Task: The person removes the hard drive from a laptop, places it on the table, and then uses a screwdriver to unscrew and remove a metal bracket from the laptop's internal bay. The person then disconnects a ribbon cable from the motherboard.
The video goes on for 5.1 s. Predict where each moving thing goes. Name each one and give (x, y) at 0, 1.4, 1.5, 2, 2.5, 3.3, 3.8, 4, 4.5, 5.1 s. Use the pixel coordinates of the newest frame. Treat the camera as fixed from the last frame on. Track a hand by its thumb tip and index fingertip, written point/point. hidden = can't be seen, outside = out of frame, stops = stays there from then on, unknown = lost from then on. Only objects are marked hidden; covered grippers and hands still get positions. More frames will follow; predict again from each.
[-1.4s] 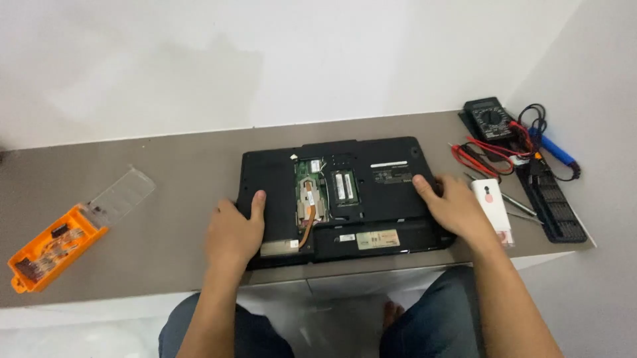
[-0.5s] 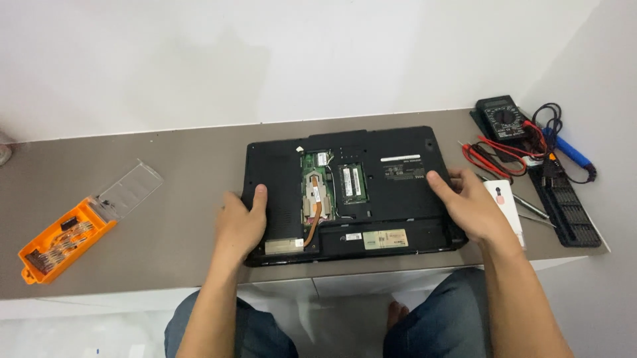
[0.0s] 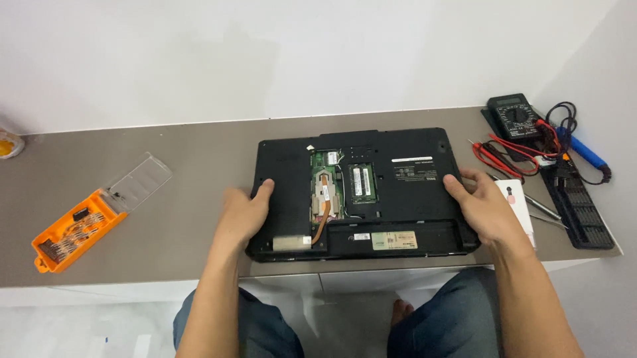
black Dell laptop: (358, 193) (361, 211) (362, 214) (427, 144) (365, 128) (323, 172) (338, 176) (345, 180) (347, 183) (347, 186)
left hand: (268, 181)/(241, 197) (230, 222)/(234, 215) (234, 223)/(231, 220) (323, 259)/(286, 166) (231, 87)/(236, 90) (247, 166)/(234, 180) (236, 158)/(227, 164) (257, 160)/(245, 166) (262, 166)/(246, 173) (267, 165)/(245, 174)
right hand: (439, 174)/(457, 171) (502, 212)/(478, 186) (495, 212)/(472, 191) (436, 180)/(454, 193) (495, 135)/(492, 110) (452, 132)/(414, 145) (427, 122)/(422, 142) (421, 129)/(422, 146) (429, 144)/(433, 156) (409, 148)/(422, 154)

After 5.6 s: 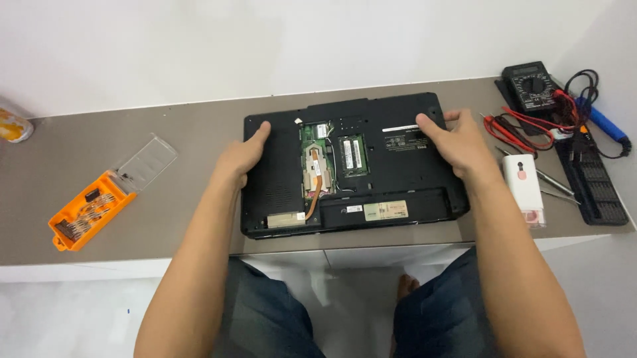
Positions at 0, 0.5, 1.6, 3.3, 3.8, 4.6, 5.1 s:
black Dell laptop: (350, 164) (357, 157) (349, 171) (354, 151) (353, 150) (357, 164) (352, 175)
left hand: (268, 124)/(246, 150) (221, 198)/(214, 161) (269, 256)/(267, 182) unknown
right hand: (412, 114)/(441, 121) (461, 167)/(495, 119) (444, 234)/(453, 184) (439, 227)/(454, 177) (441, 226)/(455, 176) (457, 229)/(490, 169) (474, 138)/(460, 155)

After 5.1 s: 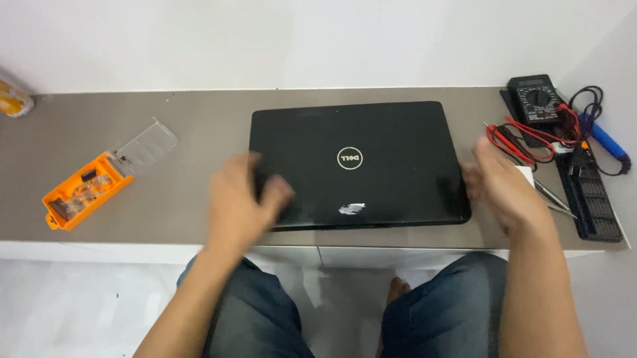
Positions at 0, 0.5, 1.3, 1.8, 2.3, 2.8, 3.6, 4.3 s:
black Dell laptop: (353, 164) (350, 163) (373, 158) (350, 177) (348, 170) (363, 176) stops
silver optical drive: hidden hidden hidden hidden hidden hidden (460, 170) (481, 175)
left hand: (286, 187)/(262, 163) (272, 127)/(252, 153) (164, 125)/(202, 122) (239, 170)/(242, 125) (268, 155)/(261, 130) (260, 159)/(262, 136) (275, 156)/(263, 158) (277, 158)/(263, 160)
right hand: (478, 137)/(461, 153) (437, 123)/(455, 148) (615, 128)/(552, 125) (479, 126)/(450, 133) (446, 134)/(436, 137) (456, 150)/(451, 149) (456, 168)/(469, 172) (490, 158)/(497, 166)

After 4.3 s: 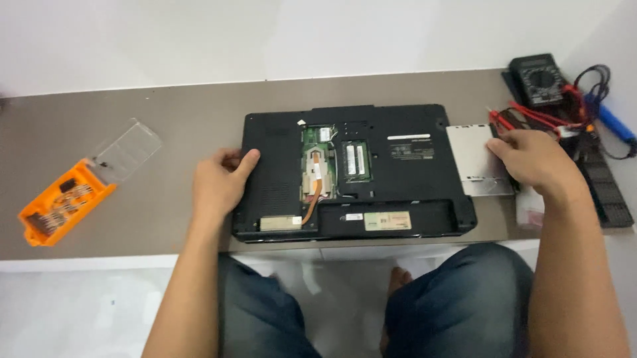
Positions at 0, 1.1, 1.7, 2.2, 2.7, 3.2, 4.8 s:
silver optical drive: (480, 160) (263, 217) (172, 191) (179, 196) (166, 193) stops
white and pink cleaning kit case: (530, 207) (530, 207) (551, 173) (534, 174) (512, 174) stops
left hand: (254, 153)/(241, 155) (220, 220)/(231, 230) (138, 201)/(145, 207) (144, 205)/(136, 206) (205, 159)/(209, 158) (237, 134)/(227, 141) (201, 170)/(205, 166)
right hand: (490, 141)/(497, 149) (399, 167)/(399, 152) (544, 190)/(550, 190) unknown

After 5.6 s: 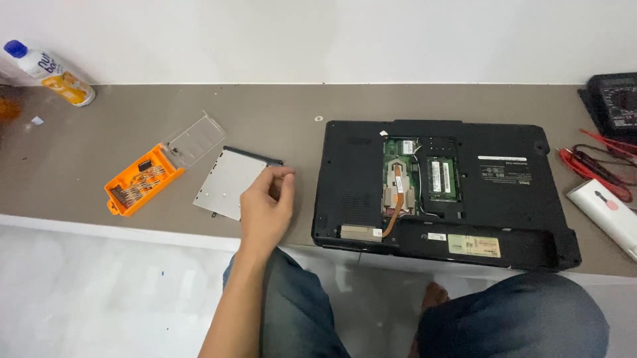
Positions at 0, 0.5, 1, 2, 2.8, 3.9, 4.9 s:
slim gray screwdriver: hidden hidden (317, 109) hidden hidden hidden (327, 132)
left hand: (289, 179)/(293, 177) (384, 185)/(372, 192) (324, 121)/(311, 133) (336, 125)/(318, 125) (332, 130)/(311, 135) (332, 124)/(316, 132) (315, 126)/(328, 137)

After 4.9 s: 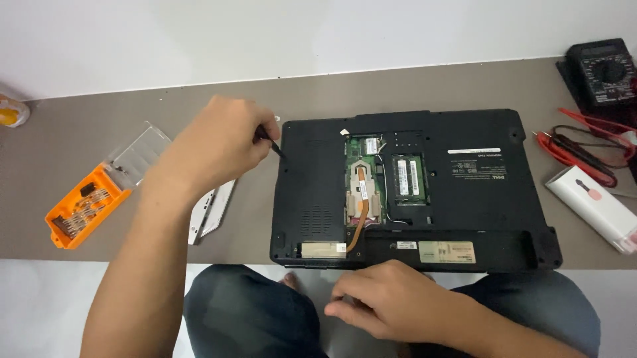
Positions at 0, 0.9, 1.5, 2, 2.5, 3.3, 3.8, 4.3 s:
slim gray screwdriver: (271, 142) (89, 188) (96, 184) (255, 125) (278, 112) (279, 101) stops
left hand: (254, 137)/(273, 147) (84, 190)/(91, 191) (87, 187)/(97, 191) (253, 126)/(254, 125) (269, 109)/(275, 110) (269, 96)/(276, 99) (278, 94)/(274, 96) (269, 98)/(283, 93)
right hand: (332, 310)/(342, 309) (336, 309)/(338, 308) (338, 308)/(339, 308) (342, 303)/(345, 300) (341, 303)/(349, 302) (341, 306)/(352, 305) (333, 331)/(340, 323) (330, 338)/(342, 330)

